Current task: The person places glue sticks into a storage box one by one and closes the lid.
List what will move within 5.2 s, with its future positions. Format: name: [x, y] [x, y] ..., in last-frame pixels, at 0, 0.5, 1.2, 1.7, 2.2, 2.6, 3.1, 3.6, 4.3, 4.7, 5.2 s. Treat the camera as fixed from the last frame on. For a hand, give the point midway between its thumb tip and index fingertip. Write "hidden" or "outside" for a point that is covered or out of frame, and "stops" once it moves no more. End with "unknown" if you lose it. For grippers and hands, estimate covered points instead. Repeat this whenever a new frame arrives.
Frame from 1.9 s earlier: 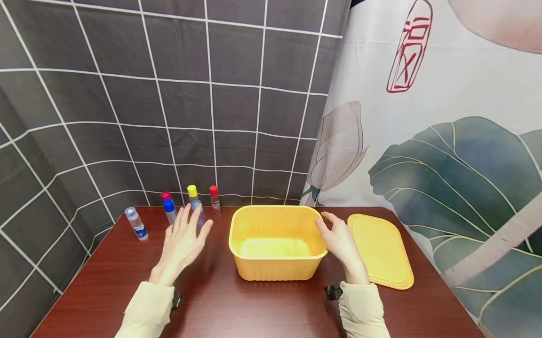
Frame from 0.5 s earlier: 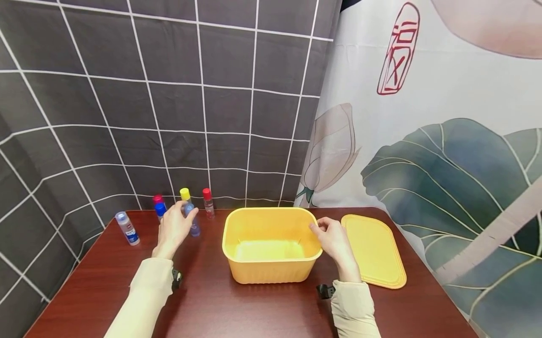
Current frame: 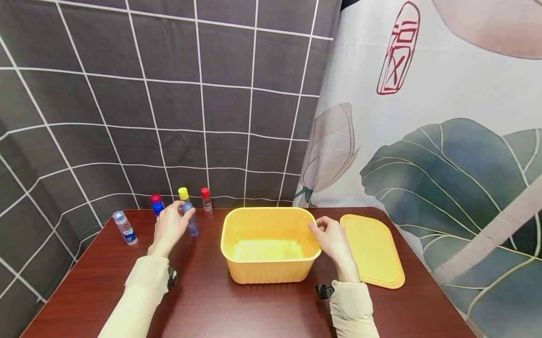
glue stick with light blue cap: [191, 220] [191, 216] [197, 202] [220, 194] [241, 200] [257, 206] [279, 216] [289, 228] [294, 235] [298, 238] [298, 237]
left hand: [190, 207] [189, 204] [197, 189] [222, 180] [246, 185] [264, 191] [288, 203] [298, 220] [300, 229] [304, 230] [306, 230]

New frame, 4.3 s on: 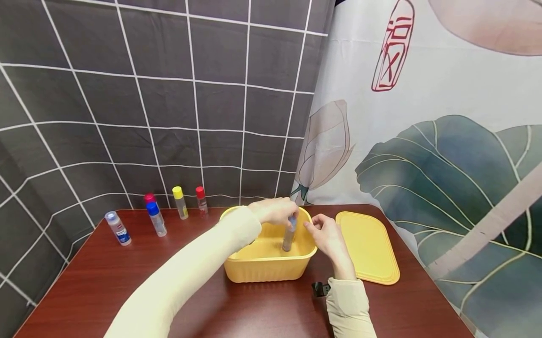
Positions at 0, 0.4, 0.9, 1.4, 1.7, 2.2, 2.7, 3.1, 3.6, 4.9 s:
left hand: [296, 227] [300, 228] [302, 228] [304, 229] [302, 224] [295, 211] [274, 199] [251, 198] [222, 201] [159, 204]

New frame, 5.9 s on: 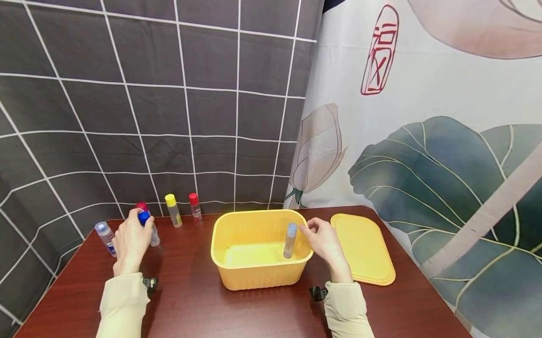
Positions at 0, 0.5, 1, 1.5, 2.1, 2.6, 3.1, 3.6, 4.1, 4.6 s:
glue stick with dark blue cap: [150, 229] [150, 231] [150, 231] [160, 227] [174, 222] [179, 218] [188, 217] [198, 218] [220, 214] [242, 228]
left hand: [147, 215] [146, 219] [145, 216] [156, 211] [167, 208] [172, 206] [181, 205] [195, 207] [227, 204] [255, 217]

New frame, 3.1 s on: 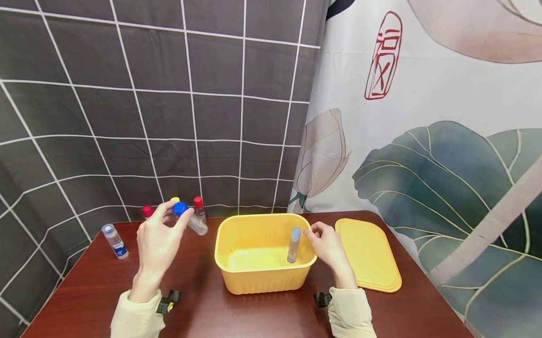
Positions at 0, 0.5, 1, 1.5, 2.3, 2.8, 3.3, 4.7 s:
glue stick with dark blue cap: [192, 219] [203, 220] [225, 216] [247, 231] [274, 238] [275, 246] [283, 244] [283, 243]
left hand: [186, 207] [199, 209] [232, 207] [259, 220] [283, 231] [283, 239] [289, 237] [292, 229]

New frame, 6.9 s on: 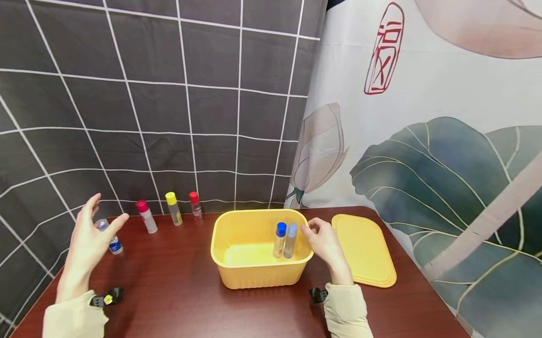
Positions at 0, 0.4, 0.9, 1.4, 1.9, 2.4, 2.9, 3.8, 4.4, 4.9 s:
glue stick with clear cap and blue label: [110, 238] [110, 238] [110, 238] [110, 238] [113, 239] [112, 236] [124, 228] [152, 229] [172, 223] [207, 212]
left hand: [112, 205] [105, 215] [105, 222] [103, 226] [106, 227] [106, 223] [120, 215] [152, 214] [173, 208] [211, 197]

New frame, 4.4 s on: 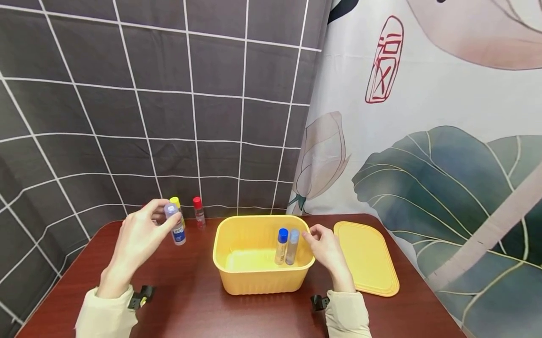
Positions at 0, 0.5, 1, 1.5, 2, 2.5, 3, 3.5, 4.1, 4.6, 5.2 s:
glue stick with clear cap and blue label: [175, 224] [209, 214] [239, 215] [255, 223] [259, 229] [265, 236] [266, 244] stops
left hand: [177, 211] [214, 201] [247, 206] [263, 214] [268, 221] [273, 230] [274, 236] [274, 238] [274, 238] [277, 228] [264, 215]

